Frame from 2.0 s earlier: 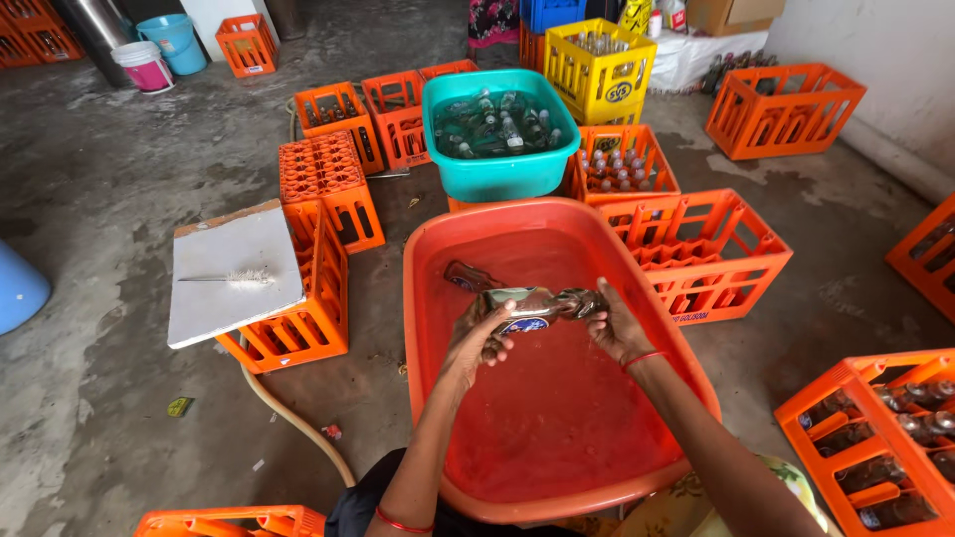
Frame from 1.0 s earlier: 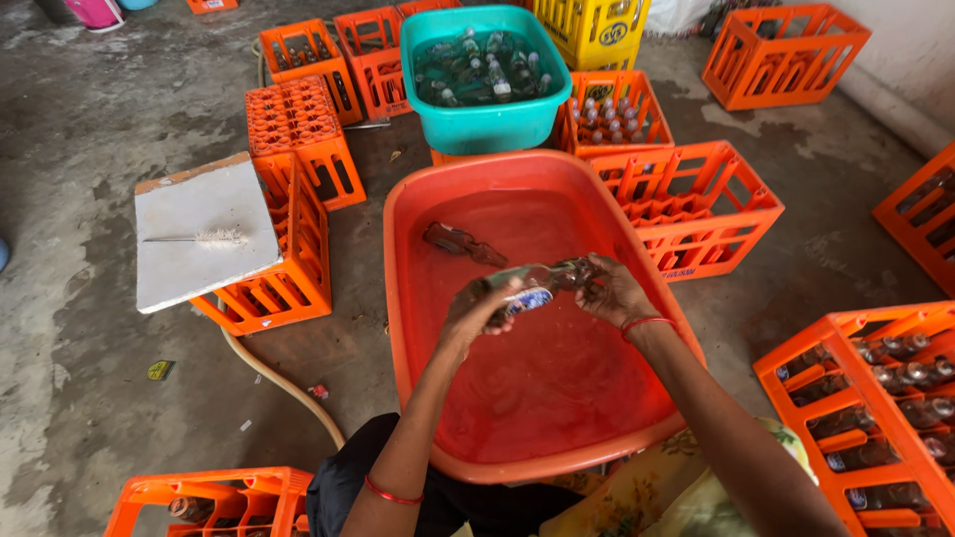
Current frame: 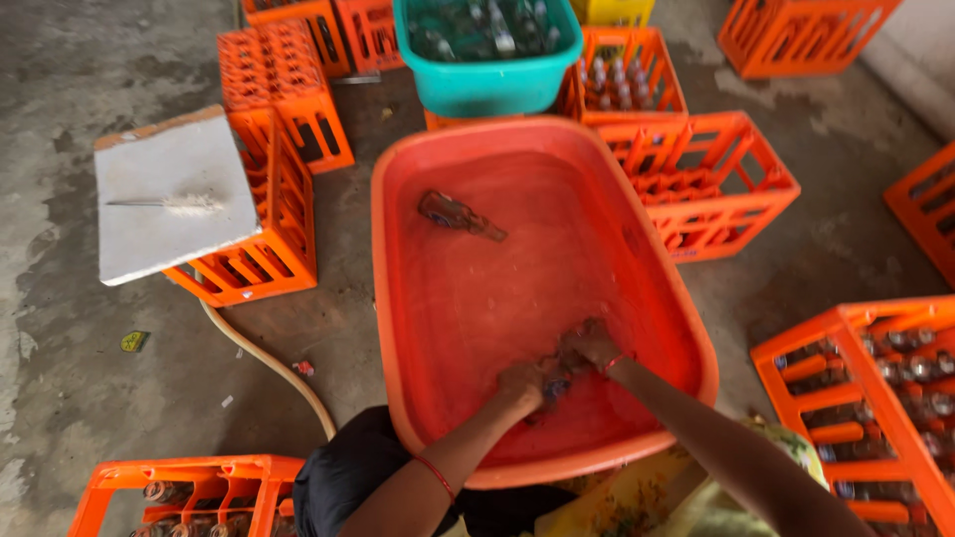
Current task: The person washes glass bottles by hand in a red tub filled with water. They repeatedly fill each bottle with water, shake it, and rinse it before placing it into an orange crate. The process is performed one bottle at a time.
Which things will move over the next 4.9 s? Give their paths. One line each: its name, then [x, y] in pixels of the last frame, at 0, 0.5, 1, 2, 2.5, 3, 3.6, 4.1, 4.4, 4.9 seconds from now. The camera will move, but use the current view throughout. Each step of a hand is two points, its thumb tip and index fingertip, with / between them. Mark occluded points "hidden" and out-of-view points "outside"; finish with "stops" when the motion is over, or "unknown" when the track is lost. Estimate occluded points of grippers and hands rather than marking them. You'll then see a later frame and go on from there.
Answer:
glass bottle with blue label: [555, 379] [573, 281] [565, 251] [493, 235] [495, 237] [487, 241] [480, 245] [494, 251] [492, 246] [481, 236]
left hand: [552, 405]/[535, 382] [562, 323]/[540, 274] [543, 288]/[513, 248] [485, 226]/[441, 201] [465, 213]/[447, 207] [483, 218]/[456, 201] [494, 229]/[455, 206] [436, 220]/[447, 234] [435, 226]/[441, 220] [473, 216]/[435, 195]
right hand: [558, 336]/[568, 323] [577, 255]/[600, 219] [620, 230]/[633, 216] [578, 243]/[558, 244] [573, 239]/[562, 236] [555, 261]/[547, 263] [554, 268]/[543, 268] [567, 254]/[559, 247] [568, 259]/[559, 265] [540, 284]/[522, 291]

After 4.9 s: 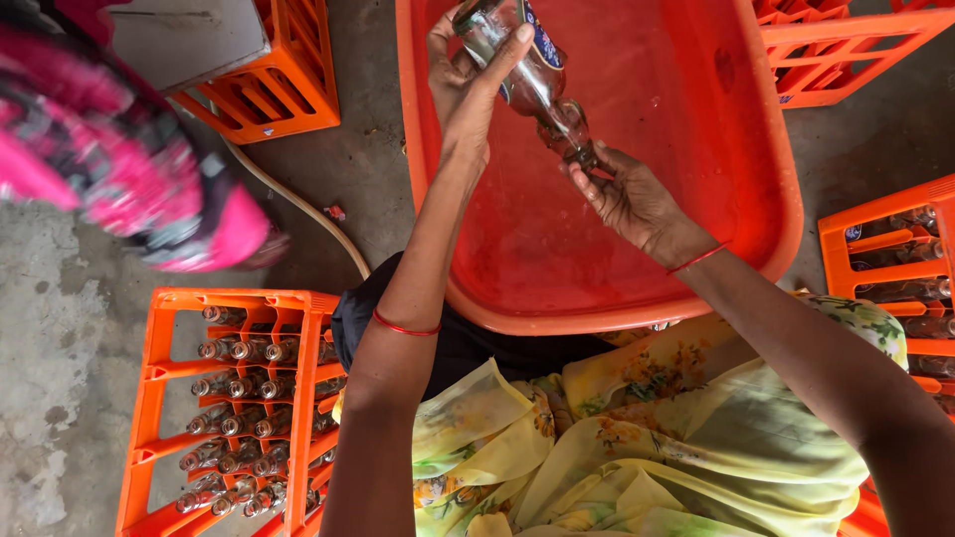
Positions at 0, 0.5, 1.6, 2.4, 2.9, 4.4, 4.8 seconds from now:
glass bottle with blue label: [530, 75] [527, 75] hidden [259, 345] [273, 335] hidden hidden
glass bottle with blue and white label: hidden hidden hidden hidden [535, 57] [587, 176] [622, 50]
right hand: [600, 141]/[576, 150] [597, 138]/[578, 146] [476, 148]/[485, 133] [557, 165]/[569, 132] [551, 80]/[568, 64] [607, 115]/[624, 134] outside/[669, 19]

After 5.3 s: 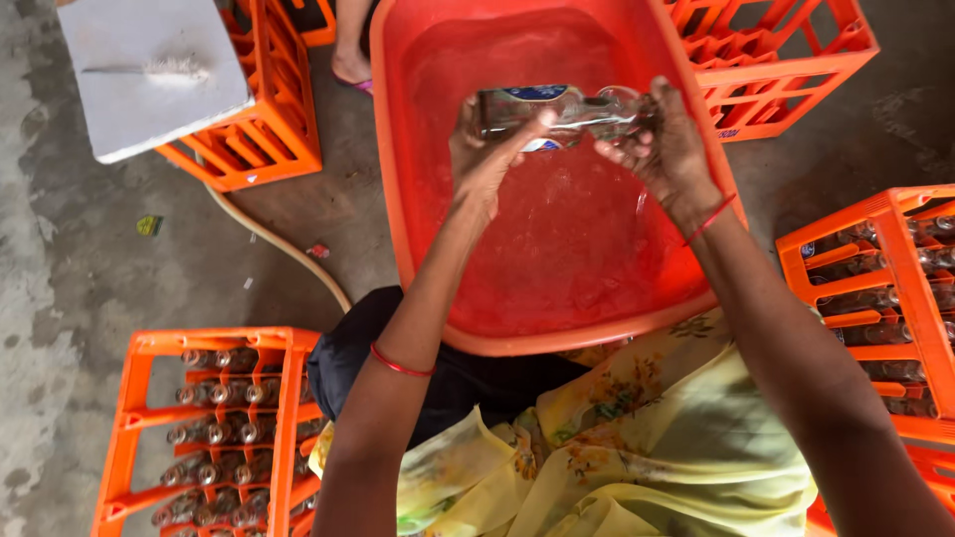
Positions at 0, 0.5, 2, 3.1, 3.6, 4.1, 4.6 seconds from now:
glass bottle with blue and white label: [560, 116] [504, 132] [508, 124] [501, 137] [485, 131] stops
left hand: [548, 117]/[508, 92] [519, 101]/[474, 77] [481, 98]/[489, 109] [418, 122]/[467, 116] [431, 103]/[465, 116] [441, 108]/[466, 118] [462, 112]/[469, 121]
right hand: [669, 73]/[618, 98] [588, 142]/[572, 155] [593, 127]/[576, 130] [587, 233]/[575, 202] [587, 234]/[578, 204] [575, 240]/[562, 208] [579, 238]/[567, 208]

